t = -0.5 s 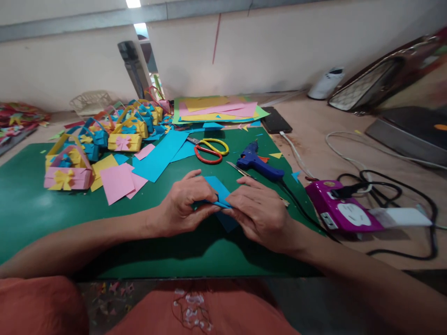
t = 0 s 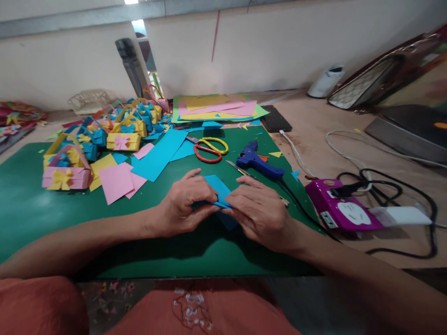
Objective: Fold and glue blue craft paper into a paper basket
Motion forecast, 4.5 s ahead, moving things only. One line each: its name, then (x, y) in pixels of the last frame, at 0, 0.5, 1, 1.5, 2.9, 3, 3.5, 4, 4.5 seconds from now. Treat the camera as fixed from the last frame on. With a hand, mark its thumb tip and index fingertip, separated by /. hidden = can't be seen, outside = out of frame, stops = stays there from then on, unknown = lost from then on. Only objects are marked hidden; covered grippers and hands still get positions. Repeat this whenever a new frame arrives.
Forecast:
left hand: (220, 205)/(216, 205) (219, 202)/(216, 203) (219, 200)/(215, 202) (219, 196)/(218, 194) (219, 202)/(221, 207) stops

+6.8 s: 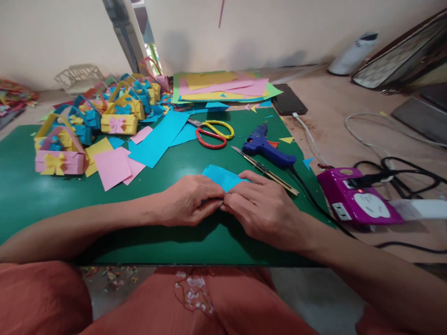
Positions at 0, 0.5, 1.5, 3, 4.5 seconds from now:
left hand: (223, 201)/(218, 209) (223, 200)/(218, 209) (223, 188)/(221, 190) (225, 187)/(217, 186) (219, 193)/(220, 198)
right hand: (225, 201)/(234, 212) (225, 201)/(234, 210) (232, 187)/(232, 185) (236, 188)/(234, 193) (236, 195)/(228, 196)

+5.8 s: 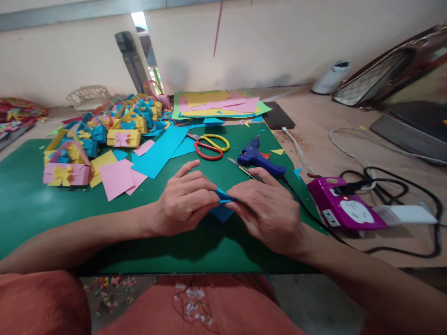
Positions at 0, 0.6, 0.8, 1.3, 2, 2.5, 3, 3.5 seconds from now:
folded blue paper basket body: (221, 200) (221, 199) (221, 199) (219, 202) (216, 208) (217, 204) (219, 202) (205, 172)
left hand: (219, 200)/(218, 202) (219, 196)/(216, 198) (218, 194)/(217, 197) (219, 197)/(219, 199) (222, 200)/(214, 204) (223, 199)/(220, 182) (225, 200)/(223, 200) (210, 197)/(212, 201)
right hand: (226, 201)/(227, 199) (228, 197)/(228, 197) (230, 194)/(228, 196) (237, 194)/(229, 199) (230, 199)/(226, 201) (229, 199)/(228, 205) (231, 198)/(228, 206) (239, 188)/(232, 193)

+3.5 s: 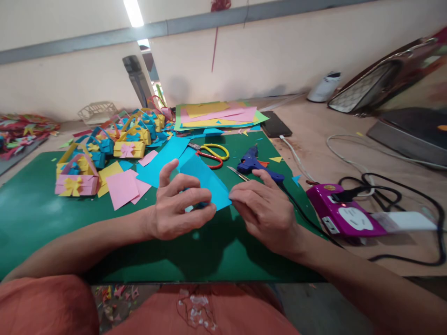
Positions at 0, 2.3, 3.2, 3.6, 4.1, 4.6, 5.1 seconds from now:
folded blue paper basket body: (204, 183) (214, 189) (215, 198) (207, 192) (218, 185) stops
left hand: (209, 207)/(211, 211) (198, 190)/(207, 195) (208, 192)/(210, 194) (195, 194)/(205, 194) (194, 192)/(205, 195) (217, 207)/(214, 209) (214, 203)/(218, 202)
right hand: (236, 197)/(230, 202) (237, 195)/(219, 181) (217, 184)/(207, 169) (241, 188)/(221, 177) (240, 186)/(228, 189) (235, 187)/(224, 188) (228, 189)/(233, 194)

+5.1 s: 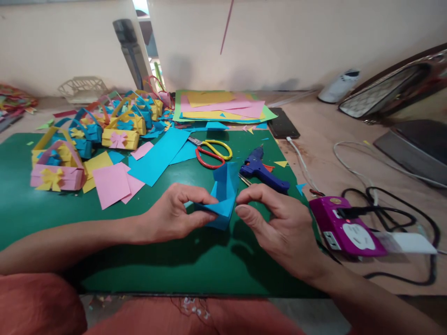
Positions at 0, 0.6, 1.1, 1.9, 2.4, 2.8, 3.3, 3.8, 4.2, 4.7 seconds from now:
folded blue paper basket body: (221, 197) (223, 197) (221, 201) (218, 220) (217, 222) (219, 223) (219, 223) (220, 223) (222, 219) (223, 219)
left hand: (216, 214)/(221, 215) (223, 220)/(221, 228) (231, 233)/(228, 232) (219, 206)/(217, 211) (220, 208)/(221, 213) (220, 213)/(224, 219) (221, 216)/(226, 223) (219, 212)/(231, 224) stops
right hand: (235, 204)/(240, 209) (235, 208)/(234, 200) (243, 211)/(236, 198) (244, 220)/(236, 220) (243, 220)/(232, 226) (246, 220)/(235, 226) (244, 219)/(235, 225) (241, 220)/(234, 224) (231, 215)/(234, 218) (230, 210)/(235, 219)

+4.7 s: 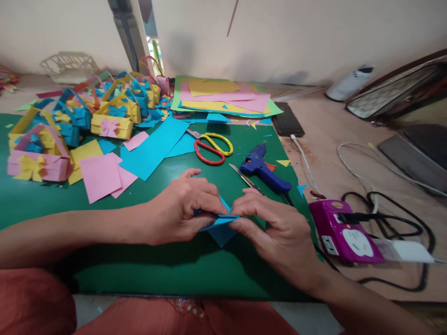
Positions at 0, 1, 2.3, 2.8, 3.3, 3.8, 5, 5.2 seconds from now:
folded blue paper basket body: (221, 221) (223, 222) (221, 223) (220, 228) (230, 213) (230, 216) (225, 231) (225, 229)
left hand: (218, 212)/(227, 225) (219, 213)/(225, 224) (224, 213)/(224, 216) (226, 210)/(220, 219) (227, 212)/(213, 207) (228, 218)/(223, 217) (232, 219)/(228, 226) (229, 215)/(229, 221)
right hand: (229, 213)/(234, 222) (230, 212)/(238, 224) (232, 212)/(237, 226) (232, 216)/(235, 226) (248, 213)/(248, 220) (239, 217)/(242, 223) (234, 219)/(236, 227) (241, 214)/(240, 223)

